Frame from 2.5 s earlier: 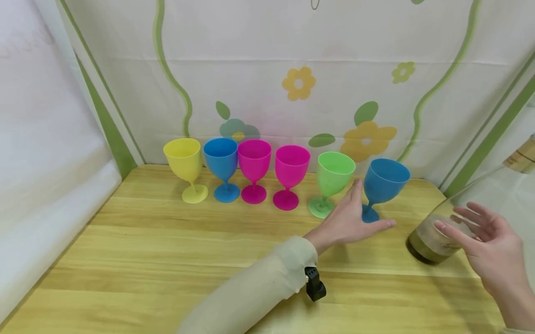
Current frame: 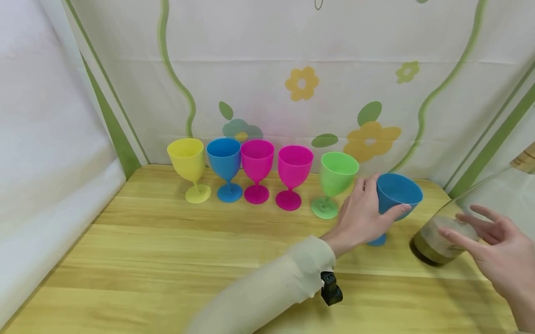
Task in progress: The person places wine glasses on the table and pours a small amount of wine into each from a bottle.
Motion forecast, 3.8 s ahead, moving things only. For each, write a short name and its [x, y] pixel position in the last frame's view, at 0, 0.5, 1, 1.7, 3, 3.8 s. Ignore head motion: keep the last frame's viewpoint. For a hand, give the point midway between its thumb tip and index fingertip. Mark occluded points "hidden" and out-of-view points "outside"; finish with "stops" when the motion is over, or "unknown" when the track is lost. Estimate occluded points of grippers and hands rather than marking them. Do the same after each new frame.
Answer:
blue plastic goblet: [395, 203] [387, 203] [383, 202] [381, 204] [372, 205] [369, 205]
clear glass wine bottle: [476, 208] [476, 208] [471, 198] [462, 183] [453, 185] [452, 187]
left hand: [398, 189] [390, 191] [387, 190] [388, 189] [378, 191] [375, 192]
right hand: [466, 218] [467, 217] [461, 207] [453, 195] [471, 188] [478, 188]

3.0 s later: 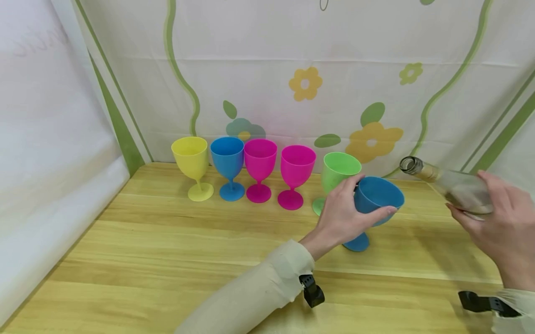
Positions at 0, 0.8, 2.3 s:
right hand: [474, 189] [481, 189] [485, 187]

